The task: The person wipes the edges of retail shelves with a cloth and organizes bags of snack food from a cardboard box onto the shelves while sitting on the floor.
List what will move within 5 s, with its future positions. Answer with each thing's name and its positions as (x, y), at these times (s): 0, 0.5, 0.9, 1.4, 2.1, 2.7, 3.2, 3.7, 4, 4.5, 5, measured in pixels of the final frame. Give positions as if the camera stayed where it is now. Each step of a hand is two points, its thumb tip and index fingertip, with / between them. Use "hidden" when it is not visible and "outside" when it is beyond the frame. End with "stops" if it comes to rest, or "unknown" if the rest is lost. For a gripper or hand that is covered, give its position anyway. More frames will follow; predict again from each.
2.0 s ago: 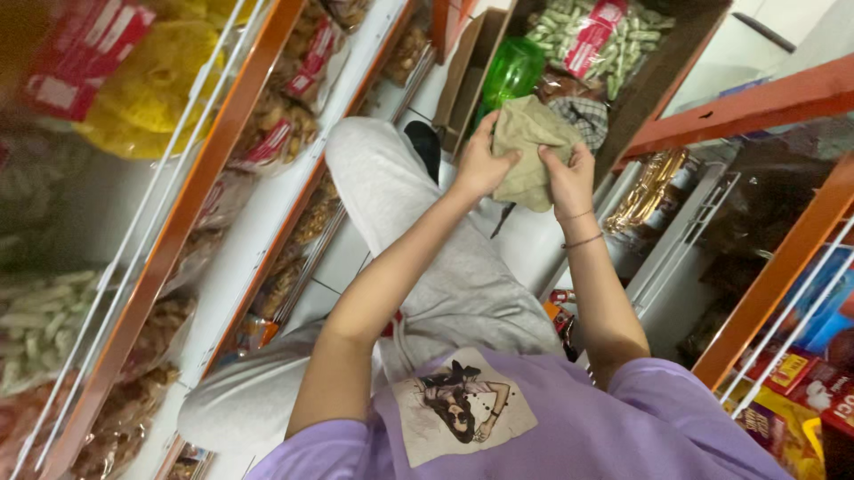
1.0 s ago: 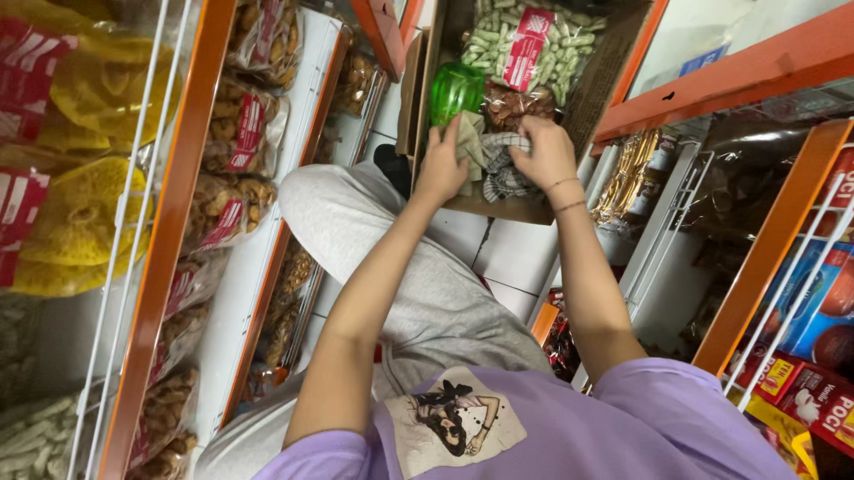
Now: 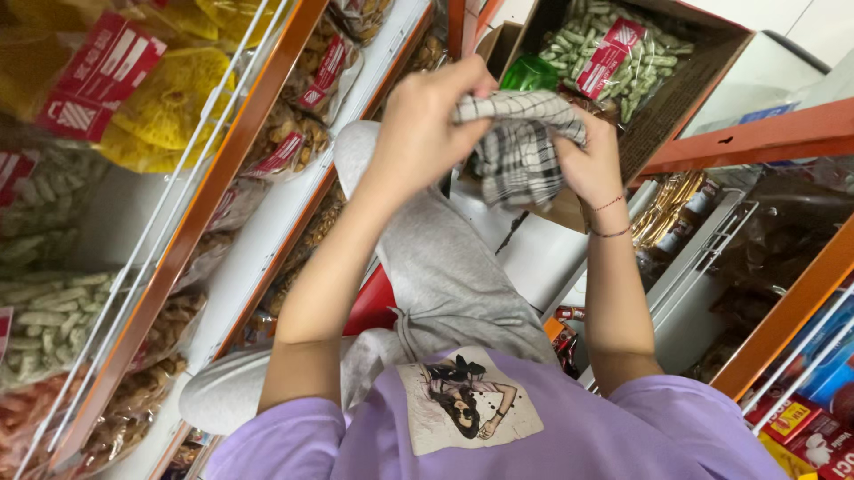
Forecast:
black and white checkered cloth: (520, 144) (469, 142) (433, 198) (15, 382) outside outside outside outside outside outside outside
left hand: (486, 117)/(475, 97) (504, 231)/(497, 198) (421, 221)/(377, 150) (148, 326)/(8, 380) outside outside outside outside outside outside outside
right hand: (554, 130)/(546, 109) (502, 155)/(501, 125) (457, 167)/(439, 142) (271, 231)/(243, 185) outside outside outside outside outside outside outside

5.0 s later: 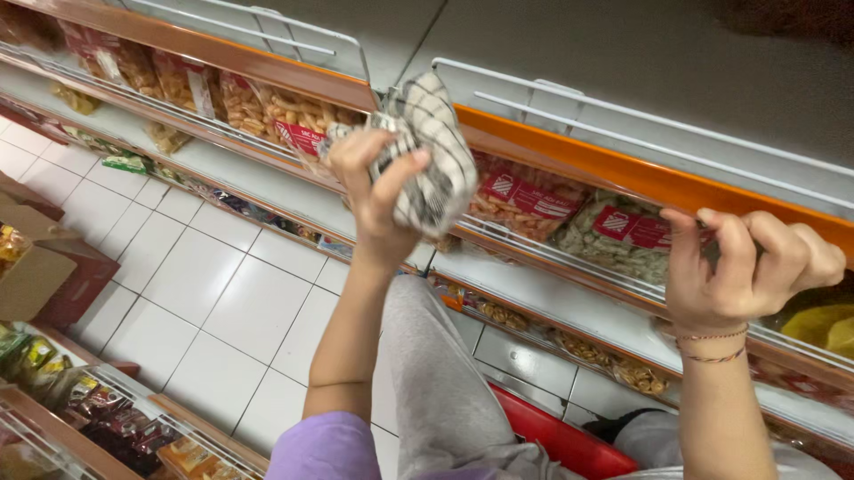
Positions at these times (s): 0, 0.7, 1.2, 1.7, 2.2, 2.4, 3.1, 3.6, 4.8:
black and white checkered cloth: (416, 153) (597, 170) (789, 213) outside outside outside outside outside outside
left hand: (458, 192)/(425, 161) (604, 188)/(657, 174) (818, 243)/outside outside outside outside outside outside outside
right hand: (661, 215)/(709, 227) (683, 217)/(729, 205) outside outside outside outside outside outside outside

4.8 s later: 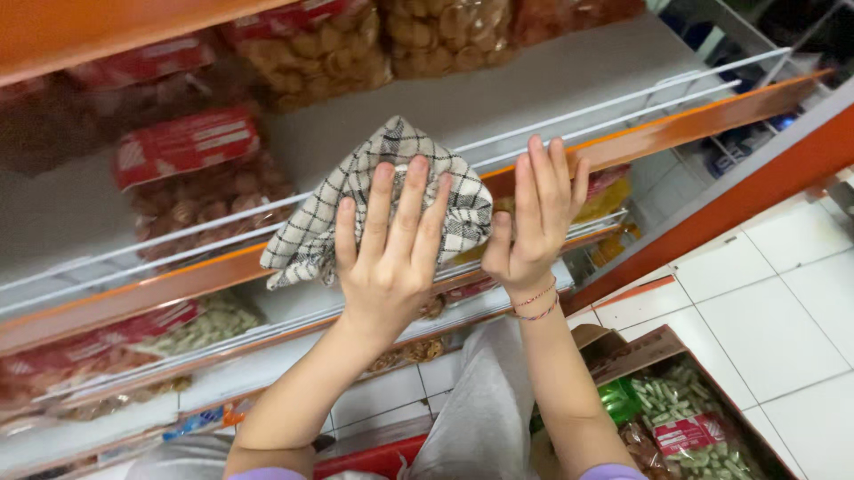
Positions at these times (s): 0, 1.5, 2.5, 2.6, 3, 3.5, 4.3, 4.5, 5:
black and white checkered cloth: (380, 200) outside outside outside outside (176, 401) (159, 404) (176, 397) (153, 403)
orange shelf edge strip: (267, 259) (267, 259) (137, 346) (125, 357) outside (92, 379) (273, 320) (321, 290) (328, 283)
left hand: (427, 218)/(441, 175) outside outside outside outside outside outside (53, 431)/(30, 407) (51, 415)/(38, 391)
right hand: (505, 207)/(528, 152) (83, 378)/(33, 369) (74, 377)/(43, 379) (79, 376)/(47, 380) outside (180, 395)/(149, 380) (153, 376)/(129, 373) (183, 375)/(149, 366) (159, 381)/(123, 376)

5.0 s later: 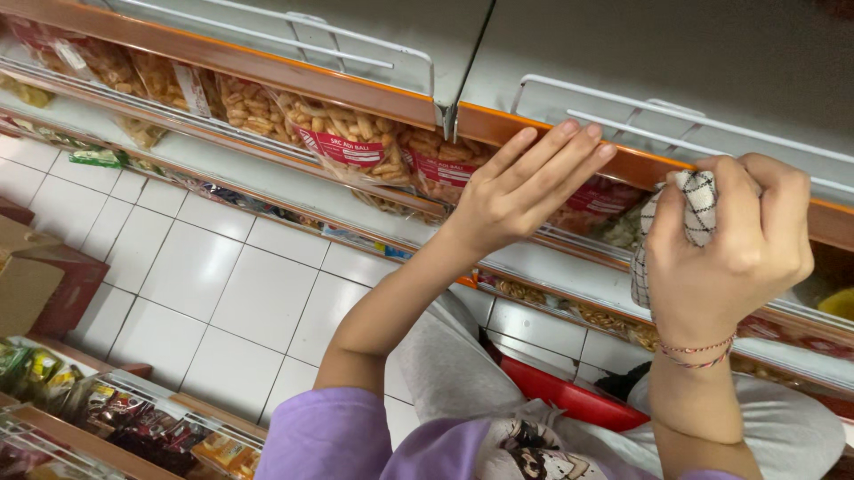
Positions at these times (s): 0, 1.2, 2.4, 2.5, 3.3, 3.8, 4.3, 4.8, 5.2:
black and white checkered cloth: (678, 224) (813, 199) outside outside outside outside outside outside outside
orange shelf edge strip: (821, 224) (762, 200) stops
left hand: (564, 170)/(608, 144) (803, 226)/outside outside outside outside outside outside outside outside
right hand: (686, 208)/(701, 183) outside outside outside outside outside outside outside outside

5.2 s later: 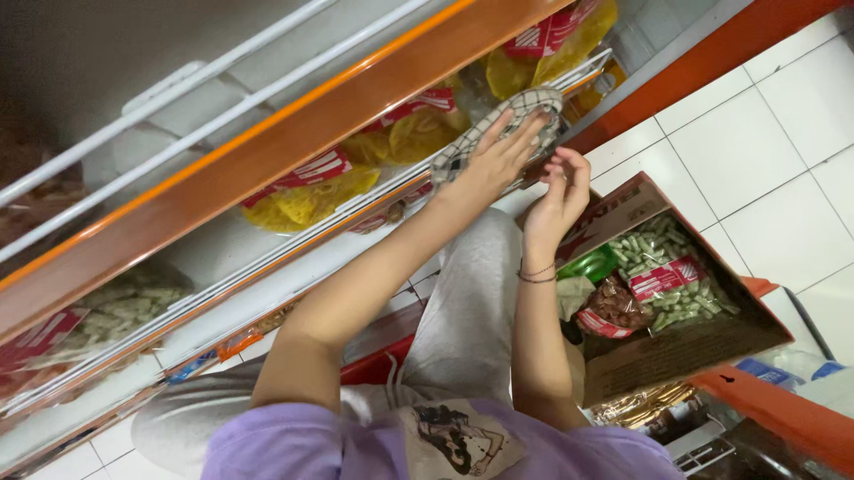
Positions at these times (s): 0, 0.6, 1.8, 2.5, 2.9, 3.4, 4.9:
black and white checkered cloth: (500, 133) (353, 193) (489, 154) (525, 139) (435, 188) (310, 242) (74, 427)
left hand: (517, 164)/(535, 132) (368, 221)/(395, 195) (501, 181)/(511, 148) (546, 172)/(549, 142) (455, 215)/(454, 195) (340, 259)/(335, 249) (111, 420)/(69, 422)
right hand: (557, 165)/(558, 150) (445, 177)/(434, 137) (556, 184)/(561, 158) (564, 184)/(580, 160) (502, 192)/(508, 169) (380, 225)/(371, 207) (226, 336)/(197, 328)

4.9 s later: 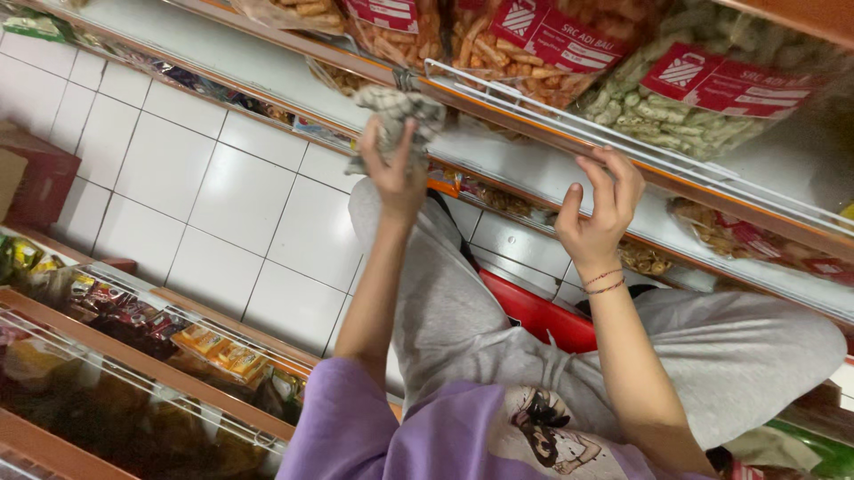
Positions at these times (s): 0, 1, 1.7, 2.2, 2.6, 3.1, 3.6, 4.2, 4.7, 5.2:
black and white checkered cloth: (398, 120) (440, 94) (470, 123) (603, 156) (739, 200) (801, 226) (556, 186) (491, 180) (450, 177) (446, 169)
left hand: (405, 141)/(411, 116) (452, 136)/(446, 85) (492, 164)/(486, 132) (609, 187)/(615, 183) (730, 220)/(739, 222) (811, 258)/outside (562, 214)/(589, 208) (491, 190)/(525, 186) (456, 173)/(419, 163) (457, 175)/(426, 157)
right hand: (578, 186)/(581, 160) (567, 178)/(593, 133) (575, 173)/(584, 137) (731, 229)/(760, 206) (813, 271)/(852, 256) (819, 290)/outside (676, 242)/(687, 223) (535, 223)/(533, 196) (533, 229)/(533, 185) (525, 230)/(529, 183)

